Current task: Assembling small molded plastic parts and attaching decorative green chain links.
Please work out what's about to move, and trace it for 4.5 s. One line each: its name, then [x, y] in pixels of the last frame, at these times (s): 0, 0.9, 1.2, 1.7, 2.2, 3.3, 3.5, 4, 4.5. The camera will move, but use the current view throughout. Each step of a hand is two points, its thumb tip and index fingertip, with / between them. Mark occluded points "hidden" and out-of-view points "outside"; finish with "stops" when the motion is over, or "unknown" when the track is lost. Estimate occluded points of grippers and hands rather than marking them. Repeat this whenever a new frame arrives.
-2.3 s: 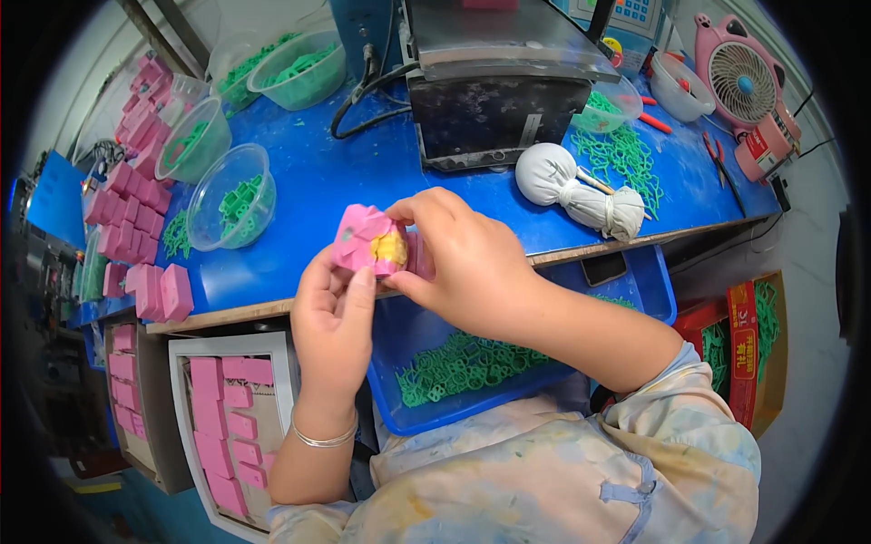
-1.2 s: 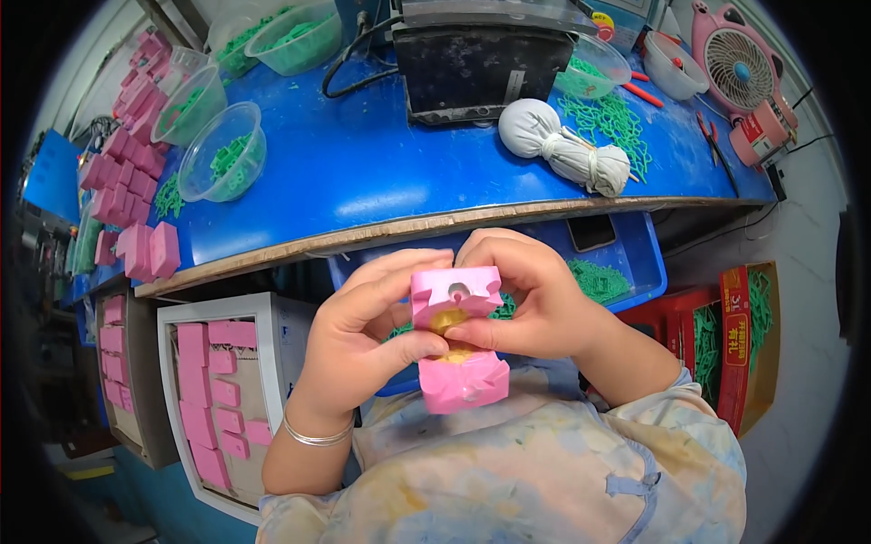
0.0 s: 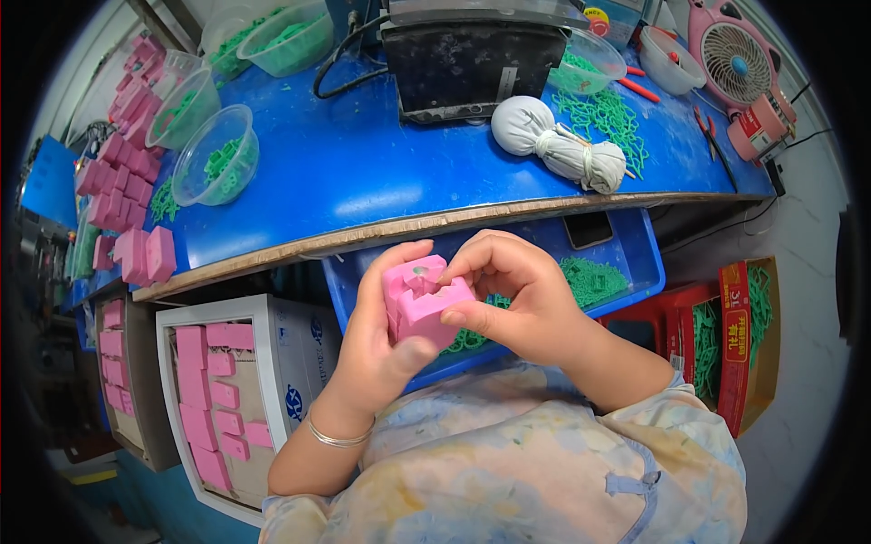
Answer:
large pink rubber mold: [427, 302] [434, 306] [466, 298] [449, 309] [434, 300] [441, 289] [437, 281] [262, 250] [408, 173]
clear plastic plate: [483, 11] [483, 11] [483, 11] [483, 11] [483, 11] [483, 11] [483, 11] [482, 7] [447, 256]
left hand: [413, 326]/[419, 246] [438, 360]/[412, 262] [489, 380]/[435, 237] [453, 352]/[423, 246] [444, 333]/[406, 263] [447, 318]/[408, 242] [433, 309]/[428, 264] [236, 261]/[281, 227] [441, 240]/[396, 119]
right hand: [445, 321]/[446, 281] [443, 346]/[440, 280] [484, 234]/[436, 251] [485, 265]/[405, 295] [439, 307]/[412, 272] [438, 334]/[444, 270] [427, 324]/[419, 264] [560, 28]/[504, 51] [517, 321]/[456, 260]

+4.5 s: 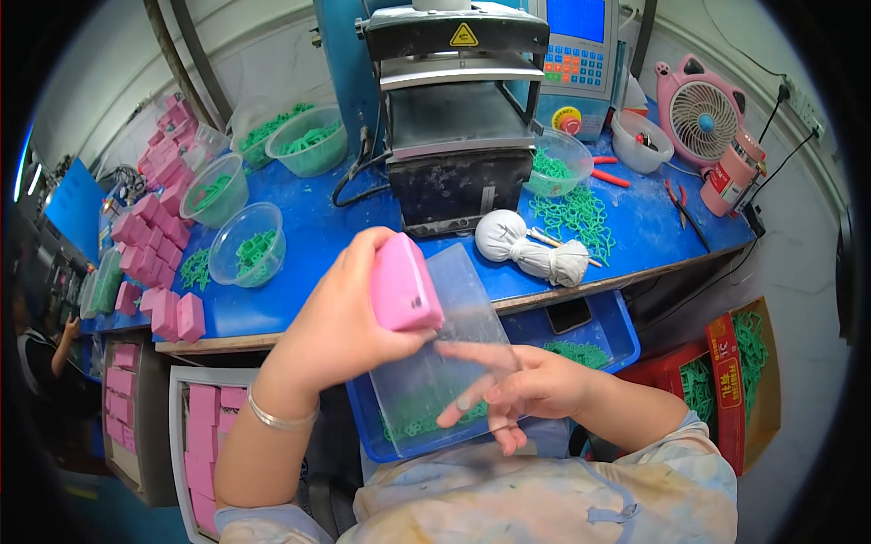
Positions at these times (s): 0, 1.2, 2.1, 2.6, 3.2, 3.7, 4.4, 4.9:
large pink rubber mold: [406, 284] [437, 284] [450, 87] hidden hidden hidden hidden hidden
pink rubber mold block: hidden [349, 275] [356, 275] [354, 278] [348, 278] [151, 388] [255, 427] [255, 427]
clear plastic plate: [435, 347] [448, 351] [456, 125] [452, 142] [451, 144] [459, 128] [472, 122] [460, 138]
small pink rubber mold: [264, 490] [264, 490] [264, 490] [264, 490] [264, 490] [264, 490] [264, 490] [255, 377]
left hand: [430, 335]/[396, 241] [366, 327]/[329, 277] [378, 291]/[346, 241] [376, 293]/[344, 244] [370, 300]/[317, 235] [179, 383]/[125, 375] [259, 457]/[232, 456] [280, 399]/[230, 357]
right hand: [491, 396]/[445, 350] [512, 413]/[458, 366] [527, 126]/[498, 148] [510, 131]/[491, 165] [496, 123]/[502, 168] [518, 112]/[538, 153] [537, 124]/[549, 161] [417, 324]/[420, 298]

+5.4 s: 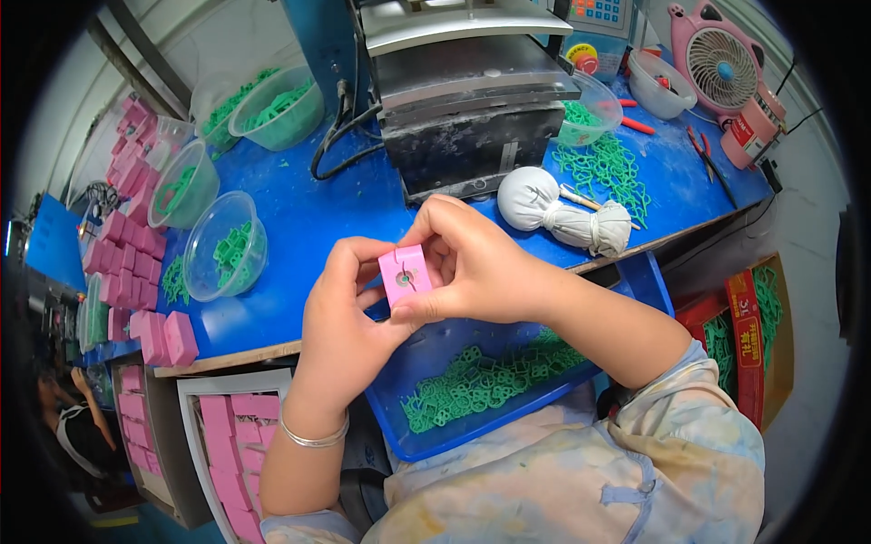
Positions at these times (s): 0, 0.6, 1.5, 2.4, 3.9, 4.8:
small pink rubber mold: [406, 277] [381, 292] [389, 255] [382, 258] stops
yellow and pink mold insert: hidden hidden [526, 300] [496, 383] [473, 399] [485, 416]
yellow and pink mold insert: hidden hidden [478, 305] [452, 395] [440, 427] [445, 433]
green molded openwork piece: hidden [399, 290] [503, 298] [475, 390] [457, 420] [465, 431]
left hand: [431, 303]/[391, 253] [386, 300]/[363, 258] [457, 347]/[370, 256] [458, 411]/[452, 371] [484, 420]/[469, 386] [489, 434]/[463, 403]
right hand: [402, 316]/[414, 252] [404, 322]/[397, 255] [521, 264]/[446, 308] [501, 415]/[488, 366] [474, 408]/[474, 374] [478, 396]/[481, 381]

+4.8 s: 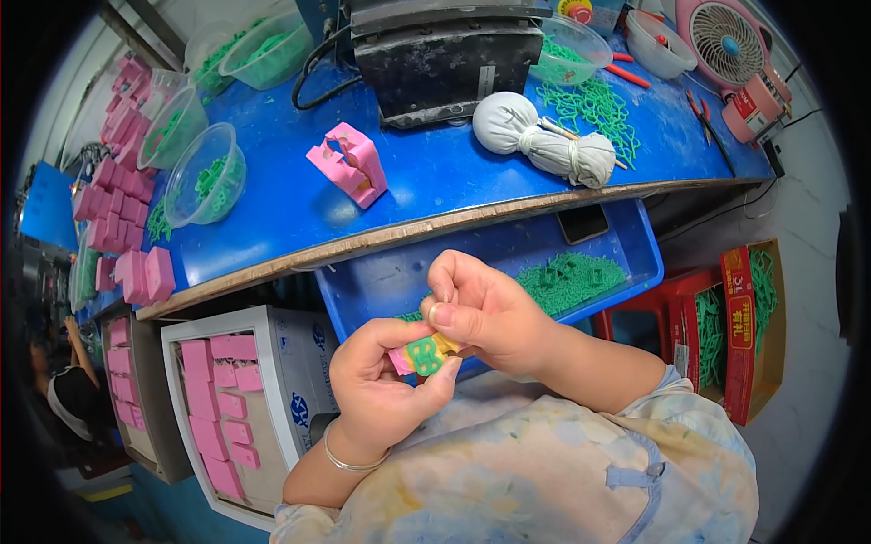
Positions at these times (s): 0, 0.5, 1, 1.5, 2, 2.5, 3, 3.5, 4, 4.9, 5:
yellow and pink mold insert: [448, 341] [447, 348] [456, 355] [459, 352] [463, 354] [461, 354] [500, 226] [445, 194] [457, 176] stops
yellow and pink mold insert: [404, 359] [397, 363] [416, 378] [413, 381] [409, 382] [406, 382] [359, 335] [404, 316] [429, 322] [410, 318] [411, 319]
green molded openwork piece: [425, 356] [418, 360] [439, 367] [437, 375] [433, 378] [431, 378] [369, 329] [402, 316] [425, 325] [429, 312] [433, 313]
left hand: [453, 366]/[424, 326] [454, 370]/[423, 329] [462, 368]/[435, 342] [466, 373]/[430, 344] [466, 381]/[430, 342] [466, 382]/[426, 339] [380, 339]/[373, 299] [383, 329]/[398, 278] [405, 339]/[394, 272] [409, 338]/[403, 314] [417, 339]/[406, 313]
right hand: [438, 313]/[444, 300] [433, 313]/[437, 303] [439, 334]/[439, 300] [454, 318]/[466, 291] [460, 313]/[468, 291] [458, 302]/[477, 283] [535, 186]/[513, 203] [469, 217]/[452, 194] [454, 351]/[420, 260] [445, 317]/[423, 286] [441, 342]/[420, 299]

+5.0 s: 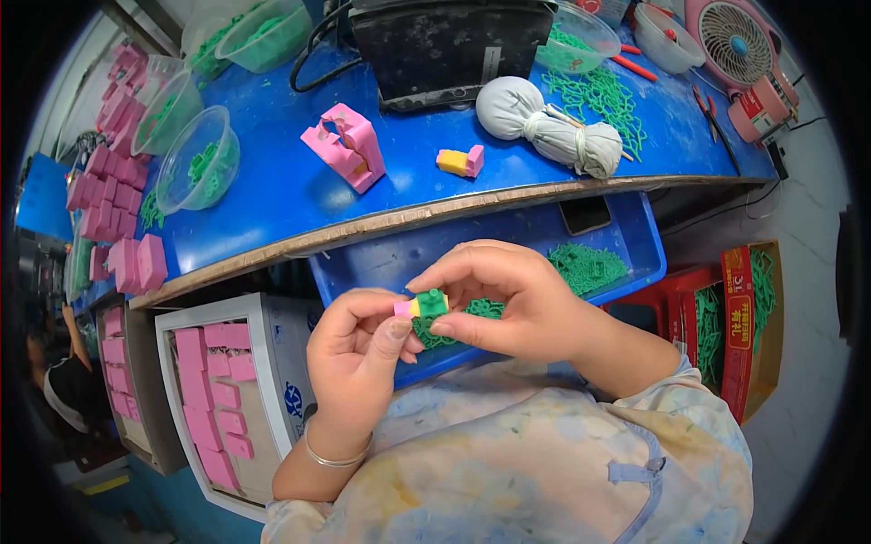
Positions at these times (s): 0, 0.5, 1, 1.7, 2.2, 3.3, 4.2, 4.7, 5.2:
yellow and pink mold insert: [408, 309] [424, 329] [426, 329] [417, 332] [426, 347] [429, 351] [427, 357] [380, 371] [396, 346]
green molded openwork piece: [431, 303] [441, 315] [440, 320] [441, 326] [451, 341] [450, 344] [444, 349] [465, 313] [439, 322]
left hand: [414, 330]/[403, 302] [438, 344]/[409, 316] [424, 342]/[415, 326] [427, 343]/[422, 339] [433, 357]/[419, 356] [415, 337]/[420, 374] [420, 346]/[407, 375] [368, 389]/[395, 387] [427, 343]/[431, 314]
right hand: [439, 334]/[418, 289] [447, 324]/[428, 295] [455, 323]/[421, 305] [442, 346]/[428, 315] [449, 369]/[441, 337] [450, 375]/[432, 341] [452, 378]/[447, 349] [471, 335]/[432, 301] [453, 356]/[412, 275]

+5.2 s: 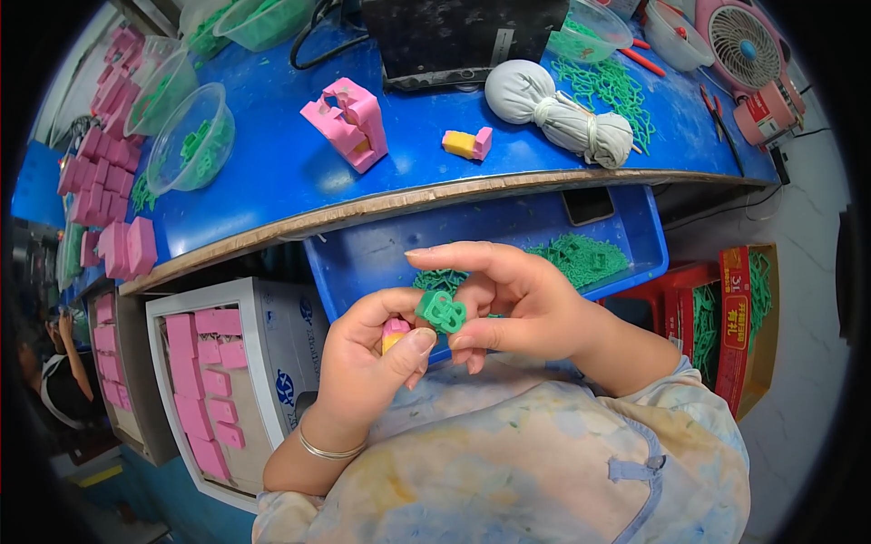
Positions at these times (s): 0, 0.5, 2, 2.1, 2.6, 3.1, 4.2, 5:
yellow and pink mold insert: [395, 336] [366, 343] [403, 348] [409, 350] [394, 344] [366, 362] [372, 365] [390, 363]
green molded openwork piece: [441, 311] [406, 328] [392, 292] [396, 292] [414, 329] [432, 333] [411, 343] [419, 349]
left hand: [428, 333]/[432, 302] [403, 322]/[402, 317] [419, 302]/[422, 295] [426, 303]/[428, 293] [448, 342]/[437, 310] [416, 352]/[410, 315] [439, 363]/[420, 315] [456, 370]/[436, 309]
right hand: [455, 348]/[413, 261] [447, 343]/[426, 288] [448, 288]/[450, 261] [441, 330]/[431, 288] [431, 351]/[421, 305] [444, 360]/[441, 307] [452, 335]/[445, 312] [443, 334]/[442, 321]

